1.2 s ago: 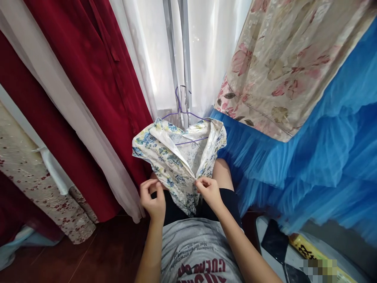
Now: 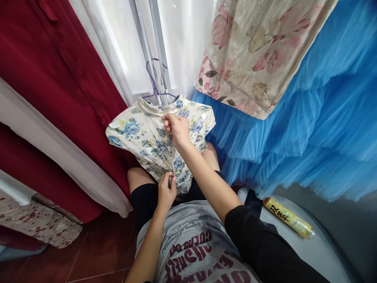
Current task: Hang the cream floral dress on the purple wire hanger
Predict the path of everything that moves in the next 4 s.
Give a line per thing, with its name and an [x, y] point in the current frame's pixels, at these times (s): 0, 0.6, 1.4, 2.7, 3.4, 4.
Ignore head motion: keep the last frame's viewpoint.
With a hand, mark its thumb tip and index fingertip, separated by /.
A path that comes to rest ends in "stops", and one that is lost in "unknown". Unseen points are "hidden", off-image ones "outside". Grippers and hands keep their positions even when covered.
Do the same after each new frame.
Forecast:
cream dress with blue floral print: [160, 143] [162, 143] [164, 142] [164, 146] [167, 153] [172, 148]
left hand: [174, 179]/[175, 178] [172, 182]/[173, 181] [178, 183]/[179, 184] [180, 178]/[181, 179] [152, 92]/[154, 104] [127, 138]/[129, 148]
right hand: [166, 110]/[163, 119] [254, 207]/[258, 204] [172, 158]/[174, 160] [170, 109]/[168, 110] [169, 118]/[168, 121] [186, 146]/[186, 147]

